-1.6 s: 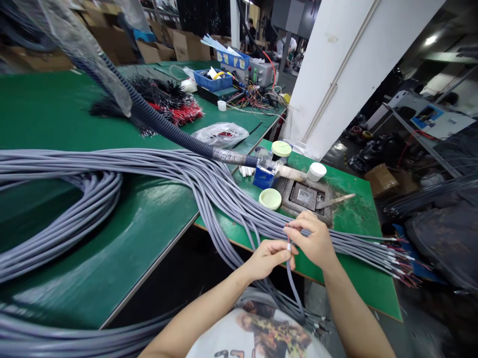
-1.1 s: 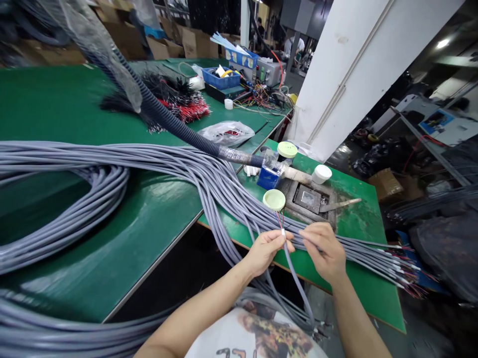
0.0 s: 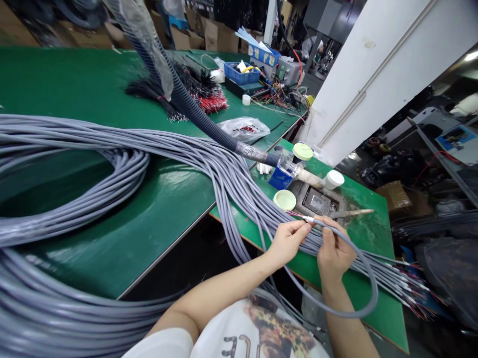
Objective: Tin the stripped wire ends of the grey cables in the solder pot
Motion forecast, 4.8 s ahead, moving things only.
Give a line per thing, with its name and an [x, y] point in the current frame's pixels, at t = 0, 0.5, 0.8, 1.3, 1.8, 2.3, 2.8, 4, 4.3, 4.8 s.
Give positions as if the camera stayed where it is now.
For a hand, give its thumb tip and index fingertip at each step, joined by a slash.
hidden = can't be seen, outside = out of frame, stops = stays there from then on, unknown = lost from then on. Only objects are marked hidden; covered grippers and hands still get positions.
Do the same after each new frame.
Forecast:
grey cable with stripped wire ends: [350, 242] [352, 210] [344, 202] [332, 200] [347, 200] [366, 216] [360, 216] [319, 292] [319, 288] [320, 292]
left hand: [310, 223]/[309, 239] [288, 234]/[292, 225] [285, 237]/[291, 232] [284, 237]/[290, 232] [284, 237]/[290, 233] [284, 237]/[290, 233] [284, 237]/[291, 233] [309, 249]/[318, 252] [311, 251]/[314, 259] [315, 254]/[310, 270]
right hand: [326, 228]/[323, 221] [316, 196]/[312, 192] [303, 189]/[301, 188] [292, 187]/[291, 187] [309, 187]/[307, 186] [338, 194]/[335, 194] [333, 195]/[331, 195] [318, 278]/[306, 271] [321, 276]/[311, 267] [308, 262]/[300, 277]

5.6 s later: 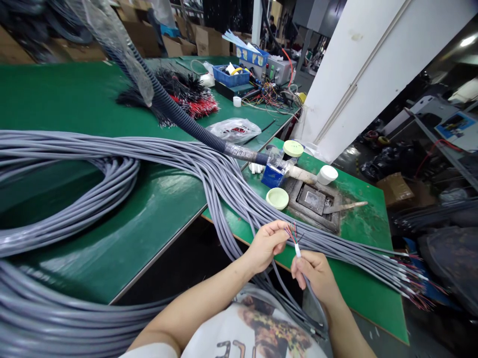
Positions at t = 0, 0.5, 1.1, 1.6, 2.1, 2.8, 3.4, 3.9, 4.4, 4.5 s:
grey cable with stripped wire ends: [310, 288] [310, 288] [309, 289] [308, 288] [316, 285] [316, 283] [318, 282] [330, 264] [328, 241] [327, 240]
right hand: [296, 258]/[293, 275] [296, 257]/[293, 275] [294, 260]/[293, 278] [292, 259]/[289, 274] [289, 240]/[294, 237] [294, 232]/[299, 234] [295, 228]/[296, 231] [294, 205]/[297, 210] [282, 196]/[285, 199] [281, 196]/[284, 199]

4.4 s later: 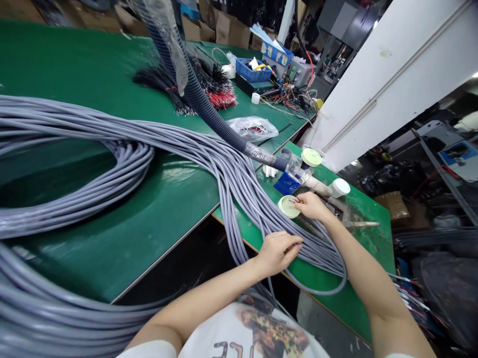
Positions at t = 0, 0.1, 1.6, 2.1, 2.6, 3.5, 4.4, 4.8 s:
grey cable with stripped wire ends: [341, 261] [340, 260] [354, 265] [376, 290] [398, 304] [444, 334] hidden hidden
left hand: [300, 248]/[306, 243] [300, 248]/[306, 244] [299, 248]/[304, 245] [299, 249]/[303, 245] [308, 256]/[311, 253] [337, 285]/[335, 283] [336, 282]/[329, 280] [337, 278]/[330, 277]
right hand: [295, 205]/[298, 209] [294, 206]/[297, 209] [327, 214]/[332, 217] [345, 228]/[347, 233] unknown

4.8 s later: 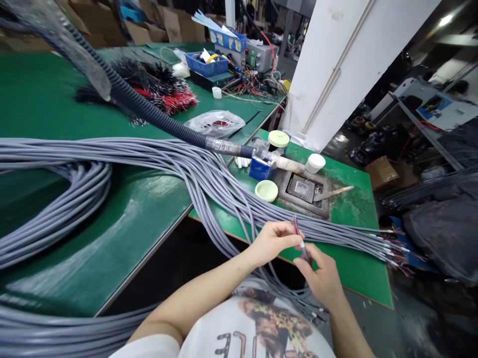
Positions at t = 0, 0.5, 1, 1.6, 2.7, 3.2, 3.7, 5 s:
grey cable with stripped wire ends: [309, 278] [310, 282] [307, 280] [306, 278] [305, 233] [302, 231] [317, 231] [302, 232]
left hand: [303, 240]/[300, 241] [308, 229]/[306, 228] [306, 228]/[302, 228] [307, 225]/[299, 228] [270, 228]/[273, 222] stops
right hand: [298, 256]/[296, 257] [314, 247]/[307, 258] [310, 244]/[304, 254] [305, 243]/[299, 252] [275, 185]/[275, 189] [271, 183]/[273, 188] [308, 185]/[310, 188] [270, 184]/[272, 188]

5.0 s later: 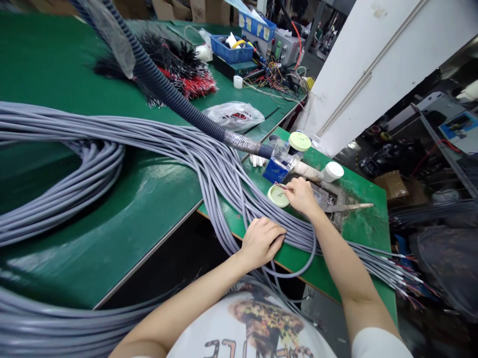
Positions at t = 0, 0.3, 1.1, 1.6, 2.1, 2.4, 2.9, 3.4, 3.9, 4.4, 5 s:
grey cable with stripped wire ends: [314, 247] [315, 246] [326, 246] [330, 250] [317, 272] [314, 277] [312, 284] [308, 287] [304, 287] [305, 286] [304, 278]
left hand: [283, 237]/[286, 233] [283, 237]/[286, 233] [283, 237]/[286, 233] [282, 237]/[286, 233] [305, 231]/[305, 223] [303, 225]/[305, 226] [309, 236]/[317, 239] [315, 262]/[319, 265] [312, 261]/[315, 259] [306, 254]/[310, 255] [299, 235]/[304, 239]
right hand: [285, 190]/[286, 194] [289, 189]/[290, 193] [321, 196]/[320, 198] [324, 198]/[323, 202] [311, 226]/[308, 229] [308, 235]/[305, 232] [307, 252]/[302, 254] [314, 250]/[311, 245] [330, 245]/[329, 242] [313, 249]/[310, 250] [300, 260]/[295, 250]

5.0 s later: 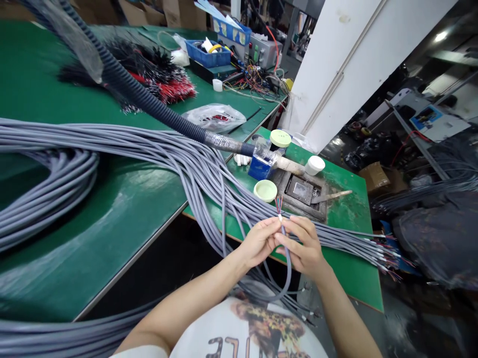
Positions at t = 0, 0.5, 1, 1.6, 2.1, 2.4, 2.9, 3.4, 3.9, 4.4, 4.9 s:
grey cable with stripped wire ends: [288, 261] [329, 204] [308, 189] [304, 186] [340, 189] [337, 191] [343, 192] [305, 281] [299, 287] stops
left hand: [282, 222]/[287, 226] [240, 208]/[244, 204] [231, 205]/[234, 196] [231, 205]/[236, 197] [232, 204]/[237, 198] [233, 204]/[238, 198] [234, 204]/[238, 197] [286, 228]/[289, 250] [285, 238]/[288, 251] [285, 239]/[289, 251] [287, 243]/[293, 250]
right hand: [286, 246]/[278, 236] [301, 185]/[294, 184] [274, 172]/[272, 175] [270, 169]/[268, 174] [314, 170]/[311, 174] [314, 172]/[312, 176] [319, 176]/[315, 178] [295, 257]/[284, 251] [296, 272]/[281, 268] stops

